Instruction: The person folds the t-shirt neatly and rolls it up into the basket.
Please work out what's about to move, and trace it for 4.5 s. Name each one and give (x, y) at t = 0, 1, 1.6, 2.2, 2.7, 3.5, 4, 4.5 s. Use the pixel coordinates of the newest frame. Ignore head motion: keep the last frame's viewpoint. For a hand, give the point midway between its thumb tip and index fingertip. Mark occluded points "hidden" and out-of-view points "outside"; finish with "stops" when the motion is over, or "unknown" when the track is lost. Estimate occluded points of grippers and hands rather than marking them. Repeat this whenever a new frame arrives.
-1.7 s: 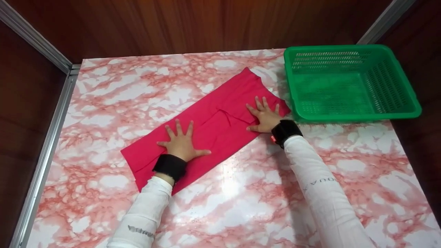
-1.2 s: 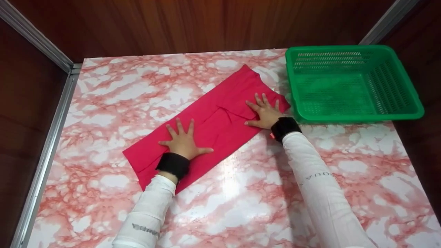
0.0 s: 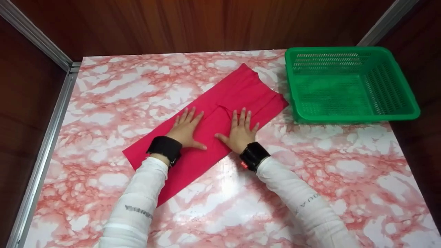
red t-shirt: (207, 129) (210, 129) (216, 129) (218, 129) stops
left hand: (207, 128) (211, 125) (216, 125) (218, 125) unknown
right hand: (230, 120) (229, 119) (233, 116) (234, 115) (235, 114) (225, 133) stops

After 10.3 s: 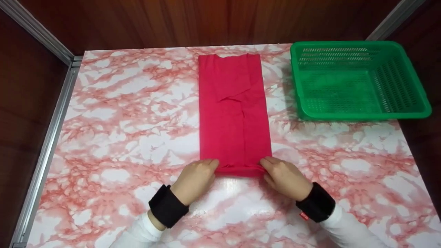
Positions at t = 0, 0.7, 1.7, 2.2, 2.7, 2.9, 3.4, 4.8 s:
left hand: (216, 169) (214, 134) (210, 135) (217, 160) (217, 156) (217, 153) (217, 148) (217, 161)
right hand: (265, 169) (260, 130) (263, 134) (256, 159) (258, 151) (257, 149) (255, 150) (258, 161)

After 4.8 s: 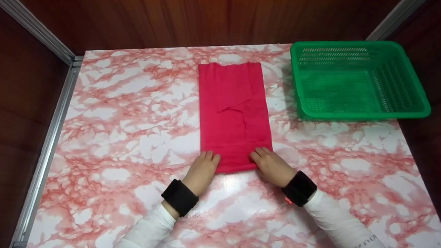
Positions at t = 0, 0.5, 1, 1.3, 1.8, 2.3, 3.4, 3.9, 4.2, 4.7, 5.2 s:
red t-shirt: (234, 118) (236, 127) (238, 135) (237, 139) (237, 130) (238, 130) (237, 127) stops
left hand: (217, 160) (216, 173) (217, 186) (217, 189) (219, 166) (217, 140) (216, 132) (224, 159) (223, 158) (223, 151) (222, 150)
right hand: (258, 161) (262, 174) (267, 185) (269, 187) (273, 162) (267, 137) (259, 135) (261, 155) (261, 154) (260, 147) (261, 146)

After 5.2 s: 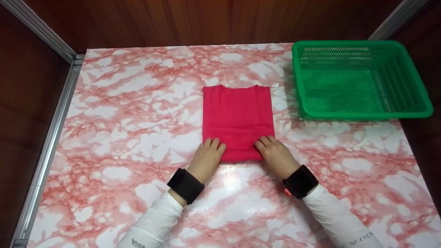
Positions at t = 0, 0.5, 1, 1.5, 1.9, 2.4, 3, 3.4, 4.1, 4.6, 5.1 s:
red t-shirt: (238, 124) (238, 132) (239, 143) (240, 156) (240, 164) (240, 166) (241, 151) (240, 143) (238, 135) stops
left hand: (223, 149) (222, 158) (223, 170) (222, 186) (221, 196) (215, 192) (217, 150) (217, 125) (216, 114) (207, 115) (209, 125)
right hand: (262, 145) (264, 157) (264, 169) (267, 184) (270, 193) (275, 192) (273, 153) (269, 129) (266, 116) (271, 116) (275, 125)

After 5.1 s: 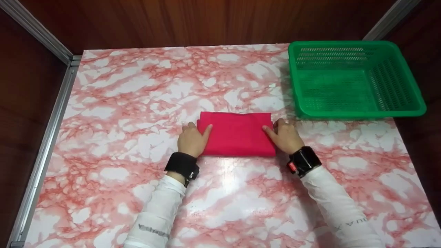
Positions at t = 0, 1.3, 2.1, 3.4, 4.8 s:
red t-shirt: (236, 134) (242, 138) (304, 105) (350, 85) (335, 94)
left hand: (206, 125) (220, 126) (275, 91) (330, 77) (321, 96)
right hand: (272, 125) (273, 130) (341, 98) (380, 77) (358, 91)

